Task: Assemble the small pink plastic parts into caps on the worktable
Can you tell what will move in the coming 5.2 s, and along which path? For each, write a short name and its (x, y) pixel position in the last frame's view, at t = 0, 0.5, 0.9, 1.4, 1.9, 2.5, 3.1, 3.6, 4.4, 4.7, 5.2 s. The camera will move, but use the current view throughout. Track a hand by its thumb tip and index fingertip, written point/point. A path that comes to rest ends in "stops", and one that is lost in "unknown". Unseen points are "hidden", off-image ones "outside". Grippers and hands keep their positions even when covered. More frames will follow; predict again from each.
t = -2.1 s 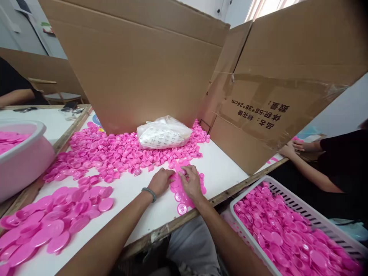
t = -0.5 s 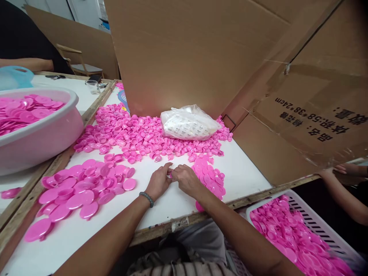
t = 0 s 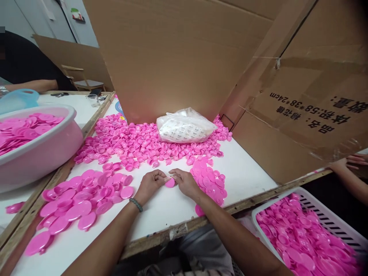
pink plastic disc: hidden hidden hidden hidden hidden hidden (175, 183) (173, 184) (170, 182) (170, 182) (167, 178)
small pink plastic fitting: hidden hidden hidden hidden hidden hidden (161, 169) (175, 173) (169, 179) (169, 179) hidden
left hand: (169, 179)/(166, 179) (168, 179)/(164, 179) (167, 177)/(163, 178) (170, 182)/(166, 178) (171, 182)/(164, 181) (117, 165)/(112, 164) (160, 170)/(160, 171) (173, 182)/(171, 173) (170, 183)/(171, 173) (172, 182)/(171, 172) (171, 181)/(166, 179)
right hand: (173, 176)/(169, 173) (168, 184)/(169, 182) (168, 184)/(171, 183) (167, 190)/(167, 180) (167, 188)/(168, 183) (181, 177)/(177, 179) (175, 182)/(174, 182) (177, 174)/(175, 178) (175, 181)/(173, 185) (175, 180)/(173, 184) (171, 176)/(167, 171)

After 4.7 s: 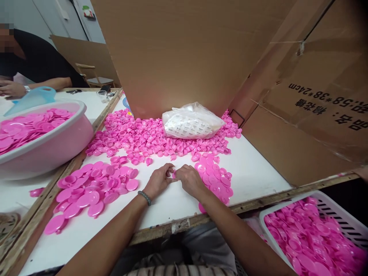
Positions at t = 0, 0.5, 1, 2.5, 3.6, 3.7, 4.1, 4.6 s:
pink plastic disc: (174, 176) (171, 173) (170, 177) (172, 180) (170, 184) (157, 179) hidden hidden
left hand: (176, 177)/(175, 167) (175, 176)/(170, 173) (171, 175)/(165, 173) (173, 177)/(168, 173) (172, 181)/(168, 174) (160, 175)/(156, 170) (128, 158)/(126, 156) (165, 169)/(166, 166)
right hand: (179, 176)/(177, 179) (175, 171)/(171, 165) (168, 181)/(167, 174) (171, 182)/(169, 176) (174, 181)/(174, 175) (183, 169)/(184, 166) (196, 165)/(192, 163) (176, 170)/(172, 166)

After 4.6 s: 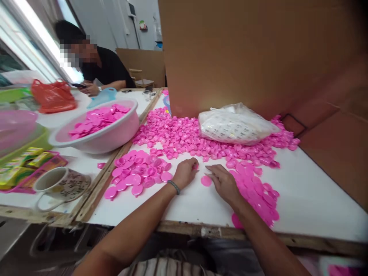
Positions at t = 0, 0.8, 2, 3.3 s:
left hand: (197, 171)/(198, 167) (208, 182)/(206, 170) (205, 179)/(196, 175) (204, 182)/(196, 174)
right hand: (209, 174)/(204, 168) (212, 178)/(208, 182) (201, 182)/(199, 178) (199, 186)/(201, 180)

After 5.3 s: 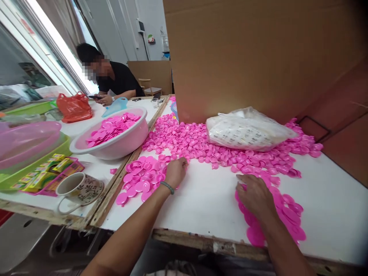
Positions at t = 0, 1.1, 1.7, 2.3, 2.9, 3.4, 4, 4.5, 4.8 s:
pink plastic disc: hidden (226, 191) (226, 191) (225, 189) (222, 189) (216, 191) (215, 192) stops
left hand: (184, 166)/(187, 166) (225, 188)/(223, 180) (219, 193)/(223, 182) (222, 193)/(223, 185) (222, 192)/(222, 186) (220, 189)/(213, 186) (219, 189)/(210, 186) stops

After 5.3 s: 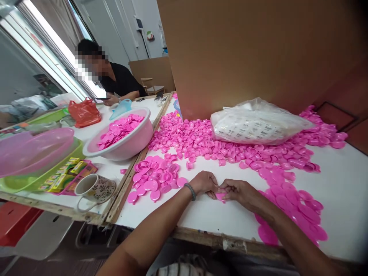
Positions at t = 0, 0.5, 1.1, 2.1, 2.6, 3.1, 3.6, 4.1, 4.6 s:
pink plastic disc: hidden hidden (230, 191) (216, 178) (217, 178) (218, 179) (213, 179) stops
left hand: (229, 195)/(218, 186) (168, 160)/(163, 160) (190, 167)/(191, 164) (200, 171)/(200, 169) (197, 162)/(197, 162) (217, 182)/(217, 169) (214, 185)/(214, 169) (213, 182)/(210, 170) (214, 183)/(212, 171)
right hand: (223, 198)/(222, 195) (243, 183)/(243, 179) (229, 188)/(232, 189) (227, 183)/(223, 189) (231, 169)/(226, 171) (220, 180)/(221, 185) (216, 179)/(216, 180) (218, 177)/(216, 182) (219, 179)/(215, 184)

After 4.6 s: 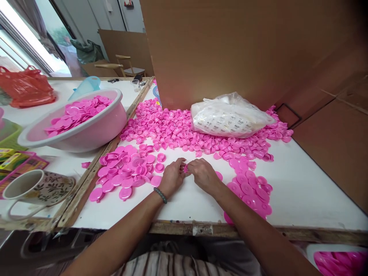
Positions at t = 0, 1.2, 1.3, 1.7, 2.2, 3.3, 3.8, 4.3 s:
left hand: (188, 173)/(187, 161) (195, 169)/(185, 167) (194, 170)/(185, 167) (195, 171)/(187, 169) (196, 174)/(187, 170) (159, 148)/(158, 145) (192, 159)/(186, 150) (191, 167)/(188, 166)
right hand: (194, 169)/(190, 174) (192, 173)/(192, 175) (192, 174)/(193, 176) (193, 174)/(192, 170) (192, 176)/(188, 171) (189, 173)/(186, 171) (197, 165)/(192, 154) (201, 163)/(200, 165)

